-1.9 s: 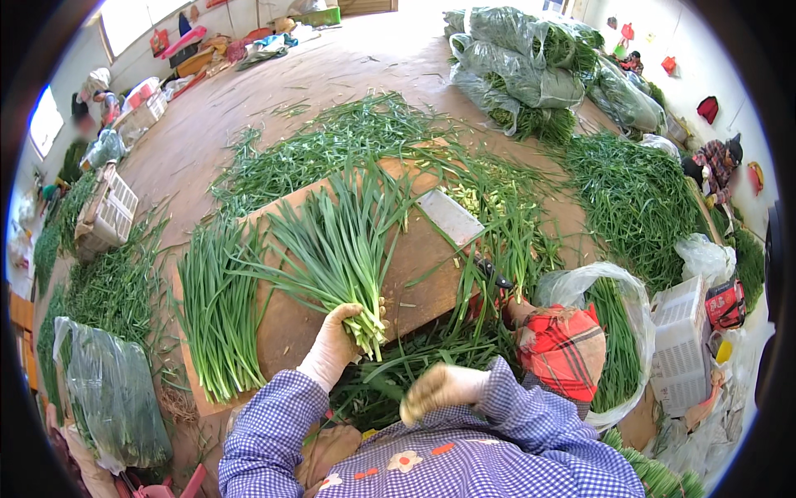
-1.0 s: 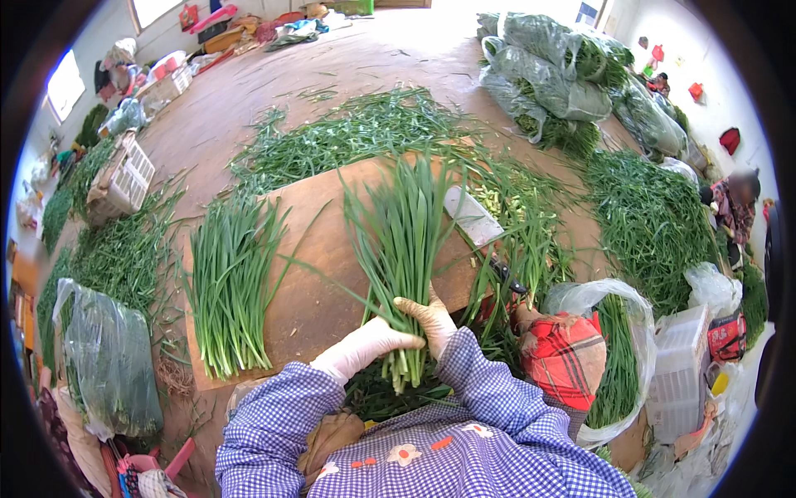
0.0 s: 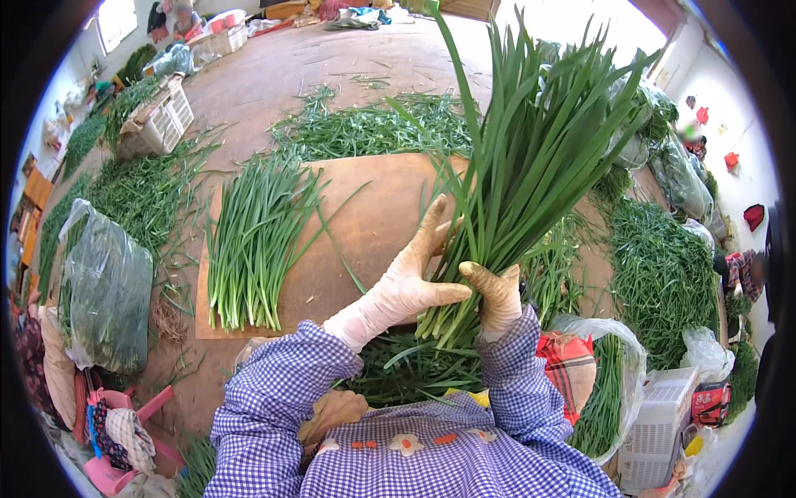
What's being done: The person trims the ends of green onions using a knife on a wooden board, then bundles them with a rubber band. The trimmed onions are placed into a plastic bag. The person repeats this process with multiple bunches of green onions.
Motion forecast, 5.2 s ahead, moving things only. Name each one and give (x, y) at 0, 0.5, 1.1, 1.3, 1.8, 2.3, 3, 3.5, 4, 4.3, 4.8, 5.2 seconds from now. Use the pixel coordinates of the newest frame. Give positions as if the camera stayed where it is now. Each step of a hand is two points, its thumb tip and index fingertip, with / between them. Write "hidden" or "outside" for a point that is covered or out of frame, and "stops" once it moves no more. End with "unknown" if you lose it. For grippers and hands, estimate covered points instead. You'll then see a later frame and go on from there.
handful of green onions: (510, 199) (472, 209) (288, 172) (222, 222) (188, 241) (169, 263) (225, 249) (262, 220) (342, 244) (365, 246) (306, 197) (236, 234)
loose green onion leaves: hidden hidden (487, 198) (487, 198) (487, 198) (463, 200) stops
left hand: (466, 295)/(441, 200) (448, 287)/(443, 261) (334, 210)/(336, 199) (214, 212)/(227, 203) (176, 228)/(189, 218) (152, 251)/(165, 236) (215, 235)/(232, 228) (285, 244)/(301, 236) (329, 233)/(334, 229) (233, 247)/(195, 247) (222, 264)/(220, 261) (238, 259)/(214, 262)
right hand: (463, 270)/(474, 230) (453, 249)/(436, 240) (409, 265)/(414, 228) (334, 332)/(326, 301) (312, 355)/(297, 337) (461, 226)/(461, 217) (360, 365)/(358, 370) (310, 342)/(337, 251) (358, 308)/(347, 297) (374, 302)/(359, 296) (293, 265)/(294, 259) (219, 296)/(268, 269)

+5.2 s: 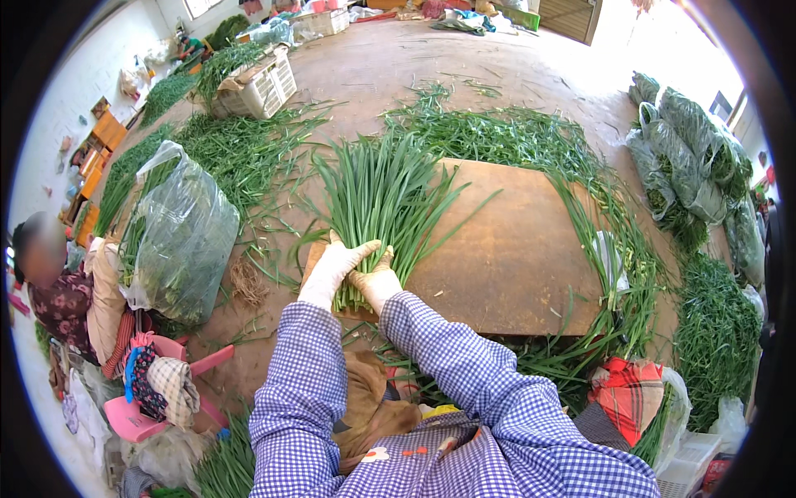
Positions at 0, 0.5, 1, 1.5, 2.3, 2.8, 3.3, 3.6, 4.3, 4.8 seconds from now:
large bunch of green onions: (400, 237) (379, 225) (477, 260) (493, 269) (509, 262) (481, 263) stops
pink tying strip: hidden hidden hidden hidden hidden hidden (591, 373) (589, 376) (579, 351) (577, 352)
left hand: (374, 239)/(333, 235) (370, 256)/(324, 232) (478, 298)/(445, 261) (483, 299)/(436, 258) (511, 291)/(505, 247) (527, 320)/(530, 286) (543, 333)/(545, 317) (550, 344)/(551, 331) (558, 353)/(557, 365) (568, 381)/(558, 373)
right hand: (342, 272)/(394, 255) (395, 253)/(410, 269) (492, 293)/(473, 297) (541, 342)/(537, 339) (570, 354)/(572, 347) (579, 341)/(576, 340) (593, 375)/(586, 380) (593, 376)/(588, 380) (597, 354)/(591, 359) (573, 356)/(569, 360)

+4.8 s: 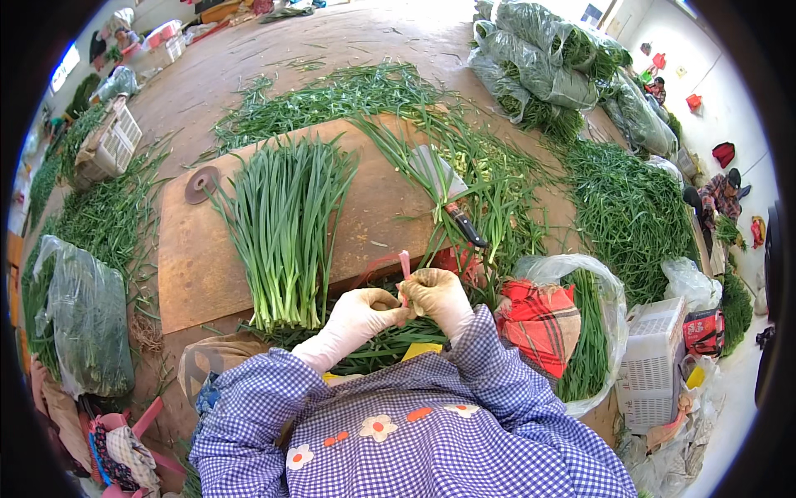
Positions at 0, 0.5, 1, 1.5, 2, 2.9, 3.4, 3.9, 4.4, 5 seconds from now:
pink tying strip: (405, 276) (376, 277) (391, 288) (384, 301) (253, 354) (241, 310) (248, 286) (255, 271) (344, 282) (330, 272)
left hand: (404, 310)/(396, 305) (390, 300)/(394, 302) (396, 305)/(398, 301) (363, 296)/(368, 301) (199, 325)/(206, 331) (223, 299)/(227, 303) (240, 279)/(243, 281) (255, 273)/(255, 267) (327, 282)/(327, 276) (330, 268)/(329, 264)
right hand: (401, 282)/(402, 287) (396, 304)/(389, 314) (393, 303)/(389, 312) (393, 302)/(388, 297) (317, 374)/(317, 368) (341, 305)/(337, 312) (344, 266)/(346, 266) (335, 270)/(333, 239) (343, 266)/(347, 233) (329, 271)/(332, 237)

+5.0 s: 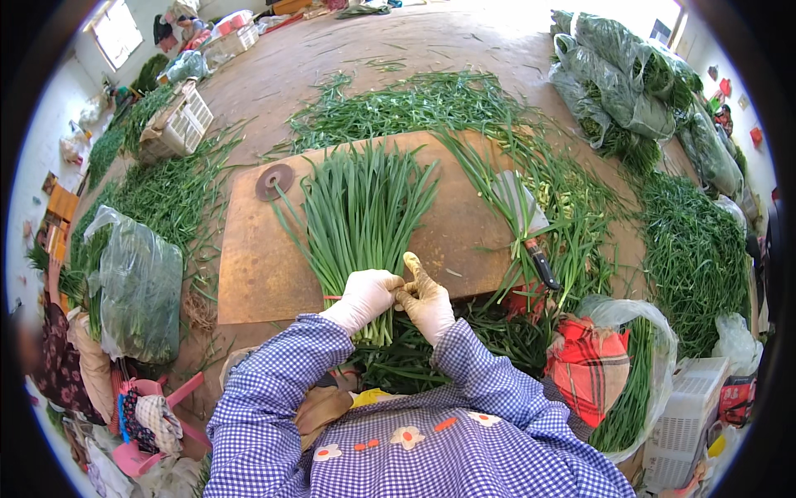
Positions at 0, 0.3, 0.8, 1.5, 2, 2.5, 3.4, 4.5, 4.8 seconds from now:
large bunch of green onions: (363, 237) (361, 235) (366, 233) (363, 234) (360, 234) (365, 235) (373, 235) (382, 239) (382, 238)
pink tying strip: (400, 294) (398, 285) (402, 287) (400, 288) (397, 288) (389, 290) (369, 295) (391, 266) (385, 279)
left hand: (401, 290)/(400, 285) (402, 285)/(397, 279) (404, 283)/(399, 284) (402, 291)/(399, 287) (397, 295)/(396, 265) (407, 274)/(358, 237) (349, 277)/(316, 263) (402, 313)/(352, 256) (399, 303)/(338, 253)
right hand: (399, 293)/(408, 259) (398, 314)/(391, 298) (379, 401)/(389, 397) (410, 275)/(418, 264) (409, 280)/(405, 295) (369, 277)/(364, 284) (311, 326)/(315, 331) (387, 299)/(387, 263) (378, 276)/(375, 267)

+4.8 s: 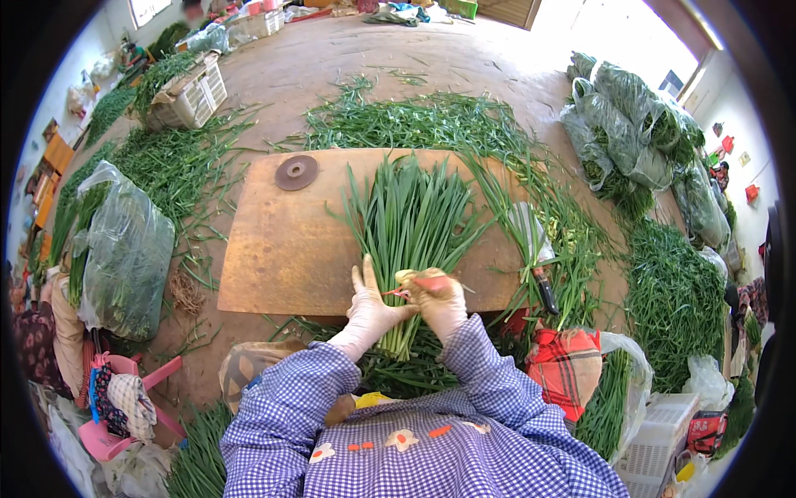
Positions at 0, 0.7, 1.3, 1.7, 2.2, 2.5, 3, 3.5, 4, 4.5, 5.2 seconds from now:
large bunch of green onions: (407, 247) (440, 245) (429, 257) (415, 169) (427, 175) (456, 191) (438, 230) (439, 232) (449, 226) (456, 230) (452, 236)
pink tying strip: (413, 286) (449, 309) (422, 308) (429, 291) (417, 280) (412, 274) (418, 269) (424, 278) (418, 268) (431, 243) (416, 266)
left hand: (417, 311)/(361, 254) (451, 302)/(409, 267) (432, 282)/(424, 279) (437, 272)/(426, 237) (432, 265)/(428, 246) (451, 224)/(422, 184) (431, 257)/(400, 229) (433, 287)/(397, 225) (417, 276)/(393, 213) (411, 291)/(403, 232) (400, 262)/(397, 248)
right hand: (407, 282)/(404, 274) (378, 339)/(359, 310) (439, 287)/(441, 279) (439, 276)/(475, 199) (417, 277)/(431, 228) (432, 251)/(433, 230) (433, 290)/(437, 275) (394, 361)/(392, 362) (401, 302)/(391, 310) (422, 271)/(423, 255) (413, 273)/(424, 268)

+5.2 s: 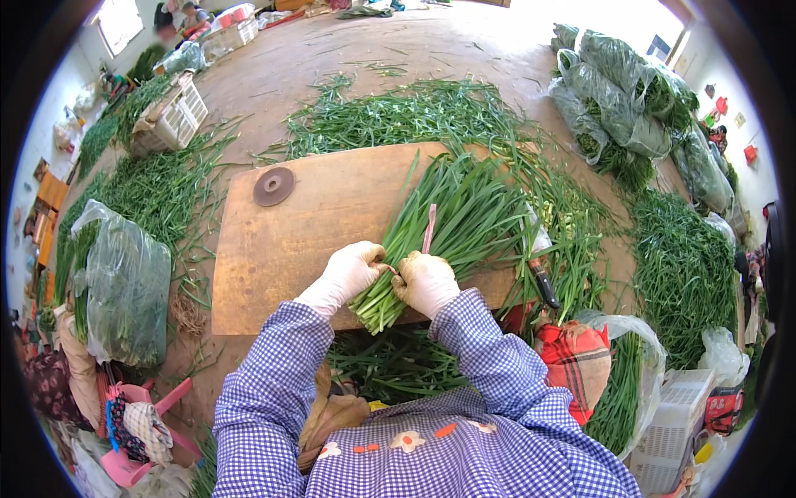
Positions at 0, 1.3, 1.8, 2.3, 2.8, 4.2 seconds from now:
large bunch of green onions: (435, 237) (437, 235) (438, 236) (445, 237) (438, 235) (426, 222)
pink tying strip: (400, 271) (391, 274) (399, 280) (404, 285) (408, 292) (376, 281)
left hand: (383, 269)/(380, 254) (370, 295)/(360, 289) (378, 301)/(362, 254) (381, 307)/(391, 262) (376, 298)/(370, 250) (370, 286)/(358, 223)
right hand: (396, 280)/(408, 273) (396, 280)/(409, 272) (414, 274)/(415, 260) (417, 288)/(409, 262) (443, 282)/(437, 262) (381, 292)/(381, 308)

